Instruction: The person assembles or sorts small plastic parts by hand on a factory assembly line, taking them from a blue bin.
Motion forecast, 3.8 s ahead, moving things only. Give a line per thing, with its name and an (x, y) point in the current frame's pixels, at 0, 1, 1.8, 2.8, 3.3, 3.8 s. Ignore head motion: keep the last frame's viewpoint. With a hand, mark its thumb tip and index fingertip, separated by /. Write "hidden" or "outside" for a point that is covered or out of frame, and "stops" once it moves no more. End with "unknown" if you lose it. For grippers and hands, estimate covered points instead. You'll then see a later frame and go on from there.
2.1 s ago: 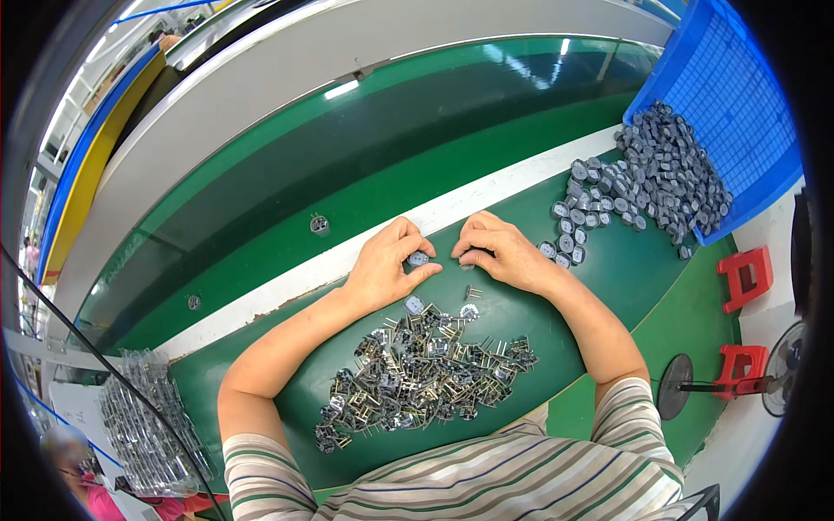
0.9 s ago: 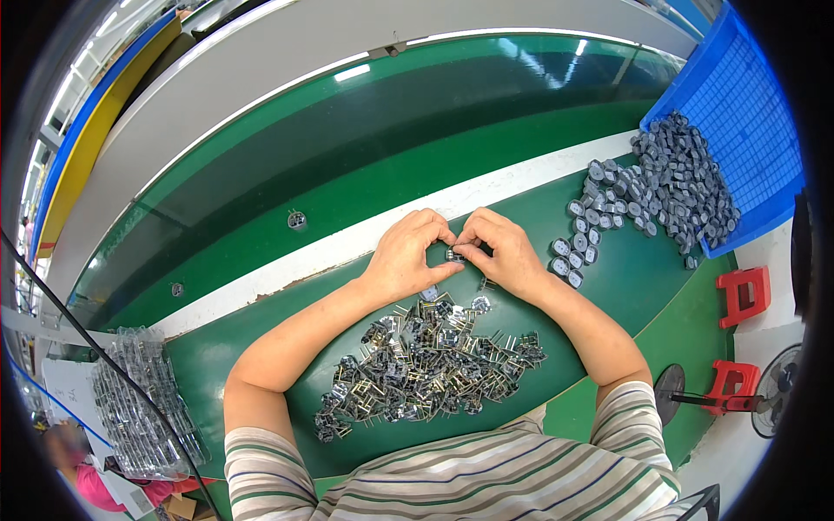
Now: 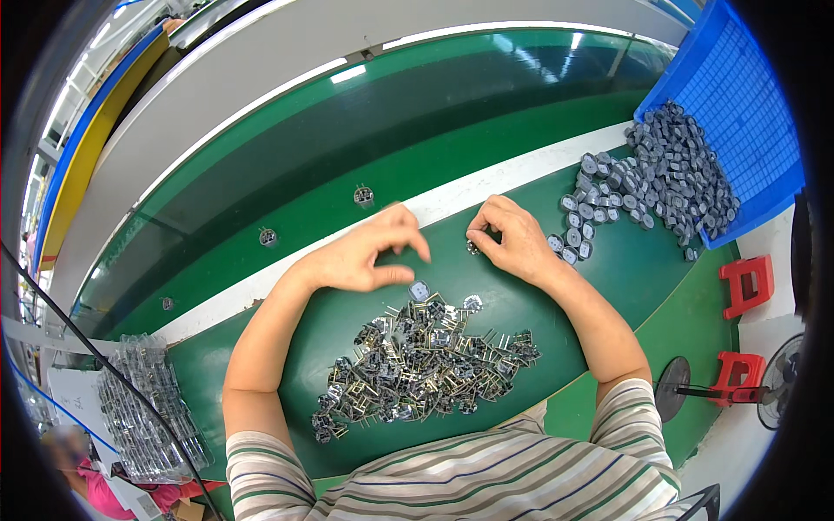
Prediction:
grey round plastic cap: (420, 290) (438, 265) (446, 273) (445, 254) stops
metal pronged insert: (473, 246) (454, 269) hidden (472, 241) (443, 254) (443, 255)
left hand: (411, 285)/(427, 261) (433, 266)/(439, 254) (437, 264)/(436, 256) (449, 274)/(452, 237) (452, 272)/(441, 245) (453, 271)/(439, 247)
right hand: (477, 233)/(477, 228) (457, 269)/(462, 263) (457, 285)/(451, 262) (480, 238)/(479, 224) (453, 247)/(458, 240) (451, 249)/(461, 247)

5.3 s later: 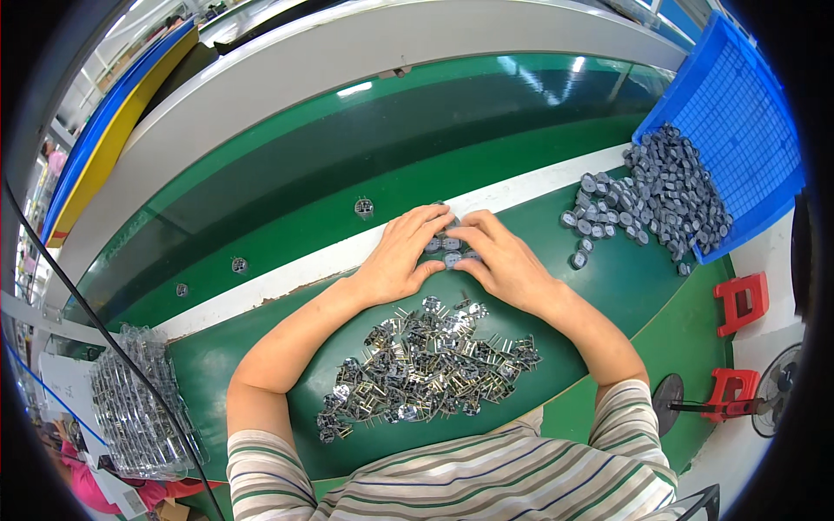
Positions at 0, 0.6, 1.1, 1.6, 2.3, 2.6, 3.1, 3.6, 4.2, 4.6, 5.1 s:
grey round plastic cap: (470, 258) (483, 254) (483, 254) (473, 268) (468, 282) (467, 283) (463, 283) (451, 241) (376, 202) stops
grey round plastic cap: (453, 260) (463, 250) (461, 266) (454, 268) (452, 280) (451, 282) (447, 285) (471, 280) stops
grey round plastic cap: (451, 244) (441, 240) hidden hidden (436, 249) (436, 249) (436, 249) (436, 249) (436, 249) (456, 269) (458, 269)
grey round plastic cap: (433, 244) (424, 245) hidden hidden (417, 247) (417, 247) (417, 247) (417, 247) (417, 247) (435, 267) (434, 269)
metal pronged insert: hidden (497, 228) (489, 232) (489, 242) (471, 282) (470, 283) (462, 282) (453, 240) (377, 200) stops
metal pronged insert: hidden hidden hidden hidden hidden hidden hidden (486, 301) (492, 271) (498, 255) (497, 254)
left hand: (439, 266)/(452, 218) (438, 262)/(443, 226) (454, 295)/(458, 263) (455, 294)/(454, 268) (460, 305)/(457, 280) (461, 304)/(459, 279) (461, 302)/(461, 279) (446, 263)/(442, 237) (426, 266)/(428, 238) (444, 282)/(446, 256) (448, 285)/(449, 259)
right hand: (463, 269)/(453, 239) (497, 241)/(505, 235) (488, 240)/(495, 238) (489, 248)/(505, 244) (471, 284)/(478, 276) (472, 284)/(481, 275) (471, 285)/(478, 276) (483, 320)/(475, 302) (477, 284)/(477, 277) (480, 261)/(487, 260) (488, 273)/(479, 264)

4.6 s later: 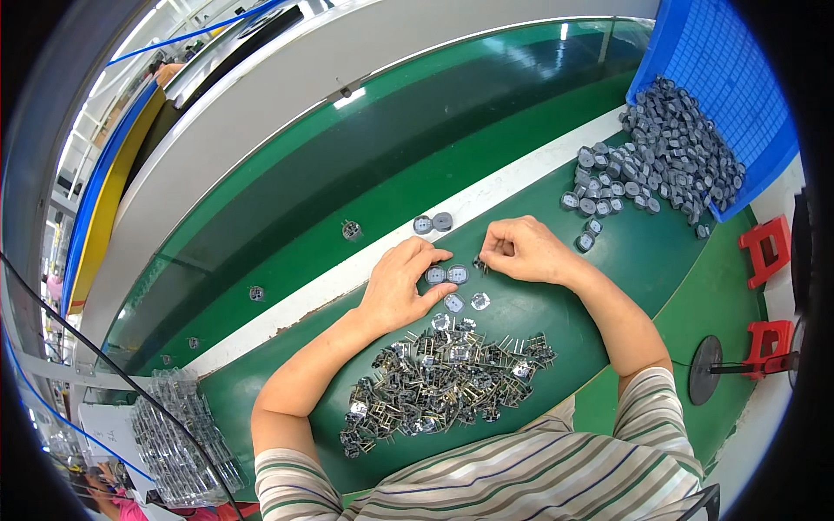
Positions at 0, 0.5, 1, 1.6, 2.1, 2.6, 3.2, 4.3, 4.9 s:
grey round plastic cap: (457, 275) (457, 275) (457, 274) (456, 276) (436, 247) (353, 227) stops
grey round plastic cap: (437, 275) (437, 277) (438, 277) (443, 278) (428, 285) (428, 285) (449, 278) stops
metal pronged insert: (480, 264) (480, 262) (487, 256) (453, 274) (435, 246) (353, 225) stops
metal pronged insert: (480, 301) (480, 301) (480, 301) (480, 301) (479, 301) (478, 256) (477, 247) (457, 278) (450, 280)
left hand: (450, 288)/(447, 262) (454, 291)/(451, 264) (456, 291)/(450, 265) (461, 287)/(458, 262) (440, 261)/(434, 239) (421, 262)/(400, 238) (453, 299)/(453, 266) (460, 293)/(453, 268) (460, 292)/(452, 268)
right hand: (483, 261)/(490, 259) (493, 271)/(482, 264) (492, 246)/(496, 242) (466, 268)/(472, 263) (479, 302)/(486, 276) (482, 260)/(490, 251) (485, 247)/(494, 239) (463, 270)/(471, 267) (459, 276)/(463, 265)

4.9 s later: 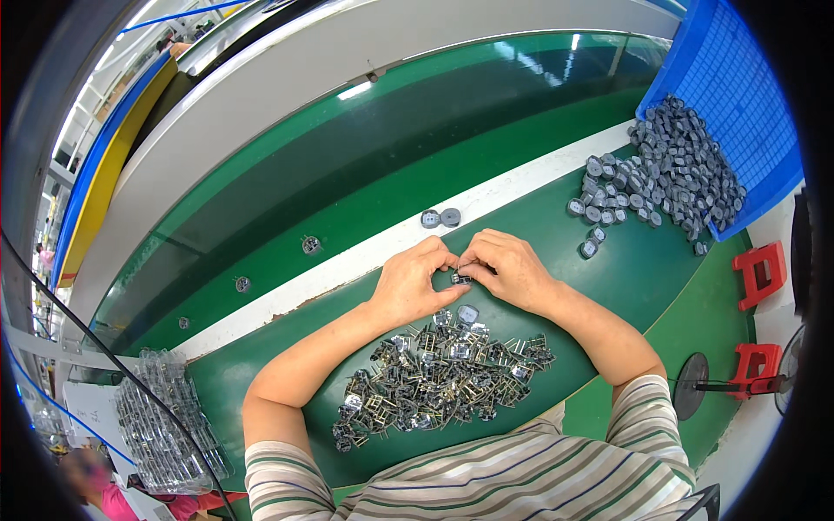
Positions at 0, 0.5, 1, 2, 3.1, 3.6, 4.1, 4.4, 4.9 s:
grey round plastic cap: (468, 314) (470, 312) (457, 264) (454, 292) (448, 270) (455, 275) (460, 279) stops
grey round plastic cap: (459, 277) (363, 206) (268, 262) stops
metal pronged insert: (459, 276) (363, 203) (268, 260) stops
metal pronged insert: hidden hidden hidden hidden (510, 221) (506, 250) (461, 278) (458, 280) (457, 283)
left hand: (463, 289)/(456, 265) (369, 213)/(357, 200) (441, 269)/(453, 245) (433, 251)/(441, 239) (450, 290)/(447, 261) (454, 294)/(447, 267) (460, 296)/(453, 269) stops
right hand: (463, 273)/(468, 263) (469, 313)/(469, 302) (467, 272)/(476, 265) (463, 300)/(465, 292) (509, 223)/(512, 217) (512, 248)/(514, 239) (473, 275)/(478, 270) stops

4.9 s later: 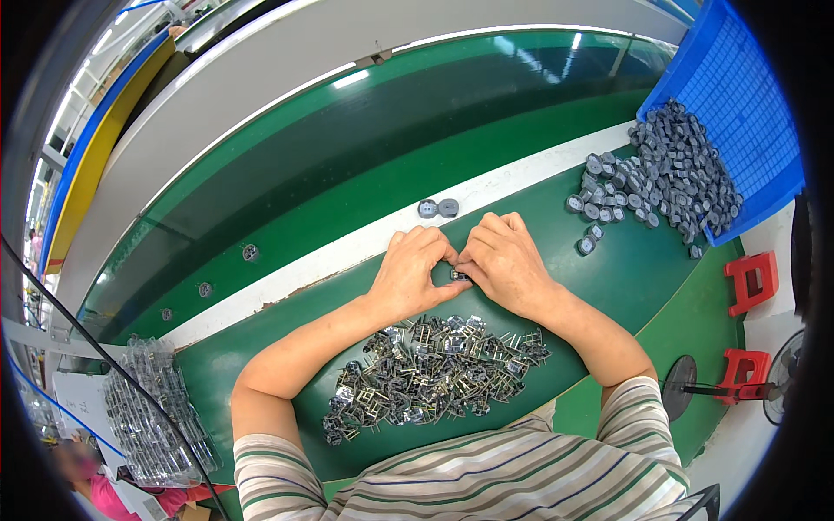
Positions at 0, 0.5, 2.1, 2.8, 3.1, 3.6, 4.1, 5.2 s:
grey round plastic cap: (459, 275) (371, 197) (244, 263) stops
grey round plastic cap: (427, 208) (427, 208) (463, 262) (461, 264) (461, 266) (460, 267) (453, 240) (320, 225)
grey round plastic cap: (448, 207) (448, 207) (444, 262) (443, 265) (443, 267) (439, 272) (425, 275) (443, 258)
metal pronged insert: (459, 274) (371, 195) (244, 262) stops
metal pronged insert: hidden (483, 251) (468, 261) (466, 264) (466, 266) (462, 266) (456, 237) (320, 224)
left hand: (458, 286)/(451, 263) (376, 213)/(359, 199) (462, 278)/(456, 254) (461, 282)/(463, 255) (462, 285)/(465, 258) (462, 282)/(461, 258) (446, 254)/(443, 232) (446, 269)/(453, 251)
right hand: (464, 266)/(470, 259) (485, 248)/(481, 240) (470, 257)/(476, 251) (468, 255)/(477, 250) (472, 264)/(482, 255) (469, 263)/(480, 257) (475, 280)/(480, 264) (472, 258)/(475, 256)

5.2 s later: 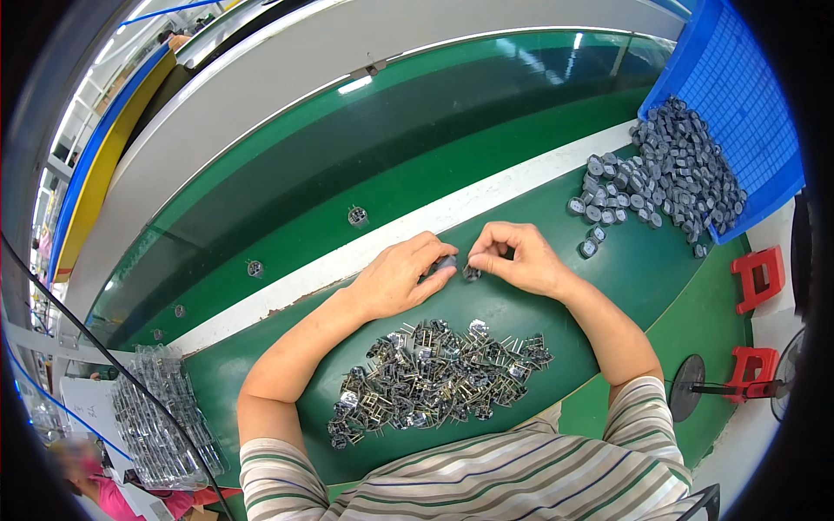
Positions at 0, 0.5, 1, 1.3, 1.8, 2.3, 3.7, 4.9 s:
grey round plastic cap: (444, 264) (445, 271) (454, 279) (454, 280) (455, 274) (405, 219) (341, 218) (341, 218)
metal pronged insert: (472, 272) (479, 266) (458, 278) (455, 279) (455, 273) (406, 217) (341, 215) (341, 215)
metal pronged insert: (478, 328) (478, 328) (478, 328) (478, 328) (478, 328) (478, 328) (478, 328) (481, 266)
handful of grey plastic caps: hidden hidden hidden hidden (591, 209) (610, 204) (478, 225) (478, 225)
left hand: (448, 275)/(455, 257) (454, 290)/(455, 259) (462, 298)/(443, 269) (464, 298)/(446, 268) (460, 290)/(447, 264) (415, 227)/(396, 214) (451, 283)/(459, 259) (451, 304)/(458, 272)
right hand: (473, 264)/(476, 261) (483, 260)/(490, 253) (462, 271)/(471, 267) (459, 275)/(474, 270) (460, 270)/(474, 266) (546, 176)/(561, 148) (491, 320)/(483, 303) (485, 260)/(491, 256)

